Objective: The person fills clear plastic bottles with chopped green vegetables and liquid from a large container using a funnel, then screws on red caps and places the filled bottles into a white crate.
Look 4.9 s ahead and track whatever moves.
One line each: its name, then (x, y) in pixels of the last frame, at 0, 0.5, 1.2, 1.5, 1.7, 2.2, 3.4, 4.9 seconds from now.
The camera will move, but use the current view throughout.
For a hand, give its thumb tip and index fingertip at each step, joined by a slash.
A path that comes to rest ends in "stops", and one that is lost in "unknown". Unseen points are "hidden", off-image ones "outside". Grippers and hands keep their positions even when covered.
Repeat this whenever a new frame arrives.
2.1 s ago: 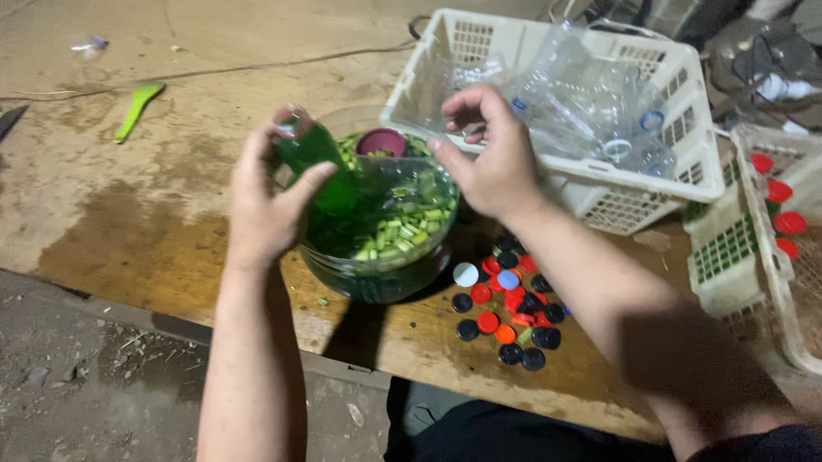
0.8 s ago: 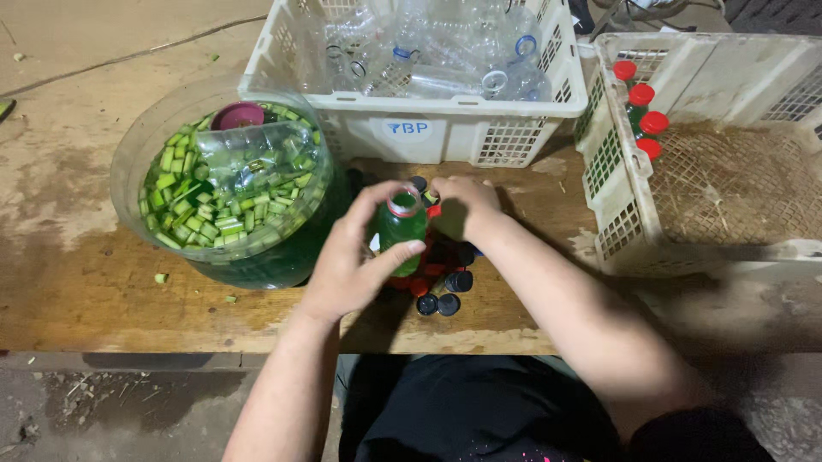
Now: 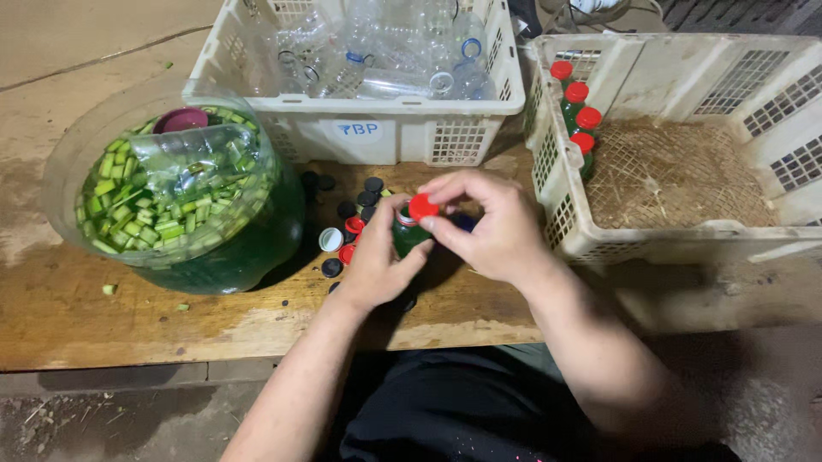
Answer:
plastic bottle of green liquid: (411, 235) (441, 255) (464, 252) (489, 236) (557, 186) (654, 127) (593, 191) (588, 191)
red bottle cap: (423, 207) (445, 240) (472, 226) (498, 215) (564, 148) (707, 82) (607, 163) (605, 163)
left hand: (430, 244)/(413, 200) (463, 273)/(458, 226) (486, 249)/(477, 228) (513, 233)/(496, 200) (572, 197)/(549, 123) (624, 149)/(657, 79) (583, 155)/(594, 149) (582, 157)/(593, 149)
right hand: (428, 219)/(432, 199) (460, 246)/(442, 233) (452, 226)/(481, 230) (471, 216)/(502, 214) (540, 178)/(579, 158) (681, 94)/(687, 80) (593, 202)/(611, 182) (594, 90)/(576, 110)

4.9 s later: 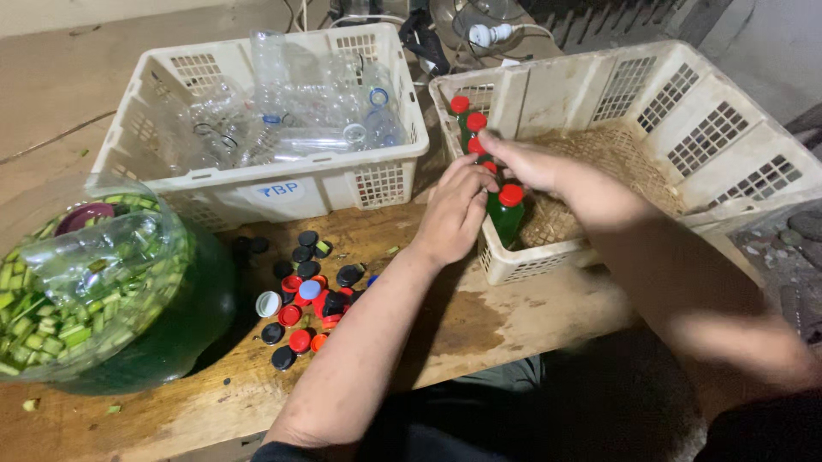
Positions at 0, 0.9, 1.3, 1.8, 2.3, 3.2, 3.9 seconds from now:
large clear empty bottle: (270, 73) (270, 73) (270, 73) (268, 51) (290, 66) (290, 66) (304, 64)
left hand: (483, 197)/(491, 188) (301, 37)/outside outside (272, 69)/(243, 40) (260, 62)/(268, 63) (281, 101)/(280, 105) (281, 113)/(291, 105)
right hand: (488, 132)/(483, 146) (329, 30)/outside outside (304, 43)/(320, 25) (320, 53)/(337, 33) (316, 71)/(326, 54) (315, 65)/(324, 48)

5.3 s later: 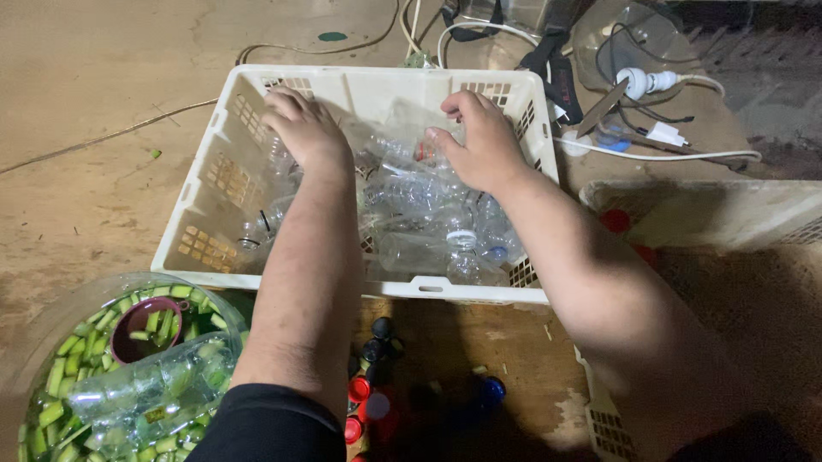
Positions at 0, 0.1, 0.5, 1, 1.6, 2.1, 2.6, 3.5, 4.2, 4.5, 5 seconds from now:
clear bottle with red neck ring: hidden hidden hidden (258, 192) outside outside outside outside outside outside outside
purple funnel: (148, 330) (148, 330) (148, 330) (148, 330) (121, 345) (166, 338) (114, 376) outside outside outside outside
clear cut-bottle scoop: (152, 390) (152, 390) (152, 390) (152, 390) (152, 390) (152, 390) (152, 390) (152, 390) (158, 437) (173, 425) hidden
left hand: (330, 136)/(305, 95) (330, 128)/(306, 97) (306, 96)/(285, 73) (178, 220)/(160, 161) outside outside outside (47, 451)/outside outside outside outside
right hand: (433, 133)/(448, 108) (433, 135)/(447, 108) (438, 127)/(454, 101) (321, 220)/(314, 125) (88, 385)/(74, 350) (122, 363)/(113, 351) (73, 402)/(82, 415) outside outside/(130, 408) outside/(160, 404) (215, 450)/(178, 384)

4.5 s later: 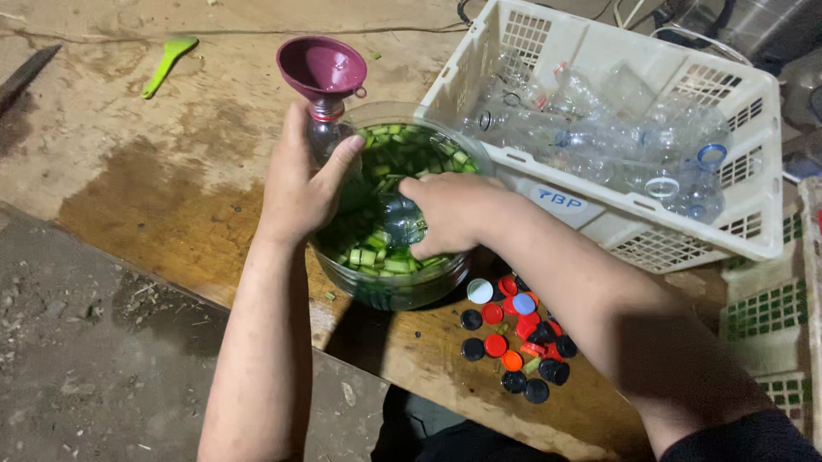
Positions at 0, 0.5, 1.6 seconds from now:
clear cut-bottle scoop: (406, 219) hidden (418, 101)
right hand: (417, 257)/(410, 197) (434, 248)/(413, 196) (410, 158)/(427, 66)

